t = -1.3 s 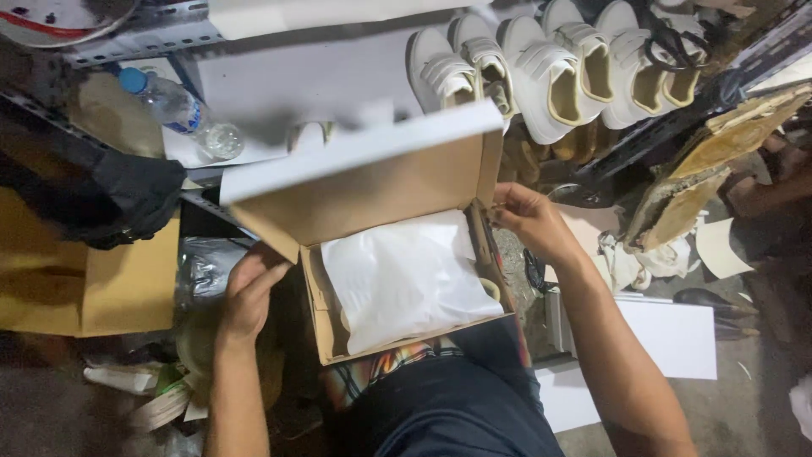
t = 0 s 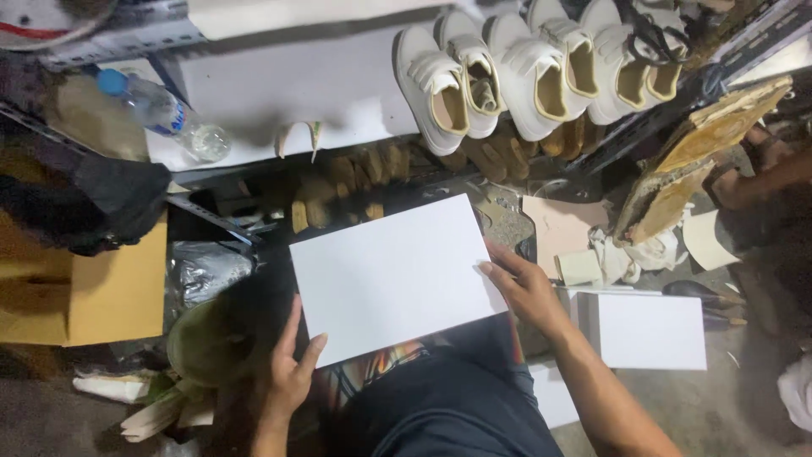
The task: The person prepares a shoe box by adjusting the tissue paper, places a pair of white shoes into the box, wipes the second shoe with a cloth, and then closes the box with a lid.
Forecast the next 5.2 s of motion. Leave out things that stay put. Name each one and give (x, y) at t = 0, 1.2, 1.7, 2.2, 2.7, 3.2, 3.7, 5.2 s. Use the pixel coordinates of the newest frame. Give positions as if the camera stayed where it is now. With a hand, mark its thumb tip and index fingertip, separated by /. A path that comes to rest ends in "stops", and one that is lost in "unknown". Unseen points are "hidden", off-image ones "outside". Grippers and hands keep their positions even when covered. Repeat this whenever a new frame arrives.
white cardboard shoe box: (397, 279) (389, 235) (394, 229) (407, 230) (404, 204) (408, 200) (412, 214) (366, 243)
left hand: (321, 337)/(296, 297) (292, 211)/(319, 218) (294, 222)/(310, 221) (319, 243)/(321, 224) (290, 212)/(317, 205) (329, 248)/(301, 213) (357, 286)/(288, 223) (220, 195)/(254, 185)
right hand: (484, 267)/(482, 242) (490, 208)/(487, 198) (489, 229)/(484, 187) (496, 217)/(489, 206) (499, 180)/(485, 177) (516, 144)/(494, 159) (517, 160)/(491, 174) (433, 382)/(444, 305)

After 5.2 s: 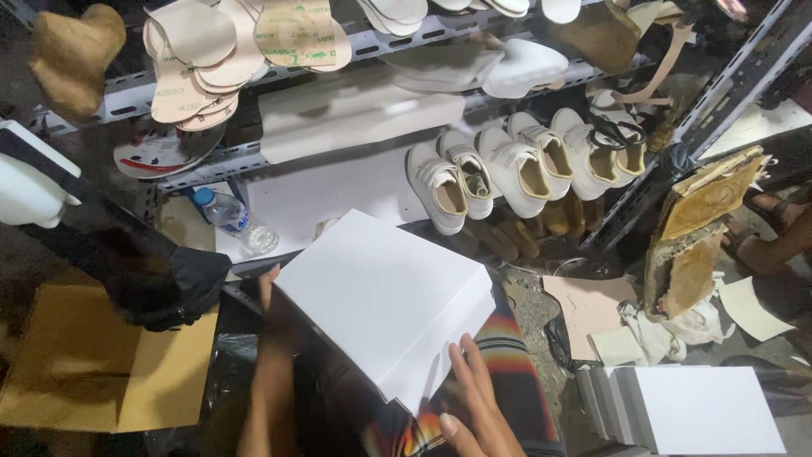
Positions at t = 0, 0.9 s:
white cardboard shoe box: (384, 305) (420, 296)
left hand: (269, 275)/(295, 268) (304, 328)/(331, 317)
right hand: (442, 416)/(450, 348) (527, 319)/(504, 272)

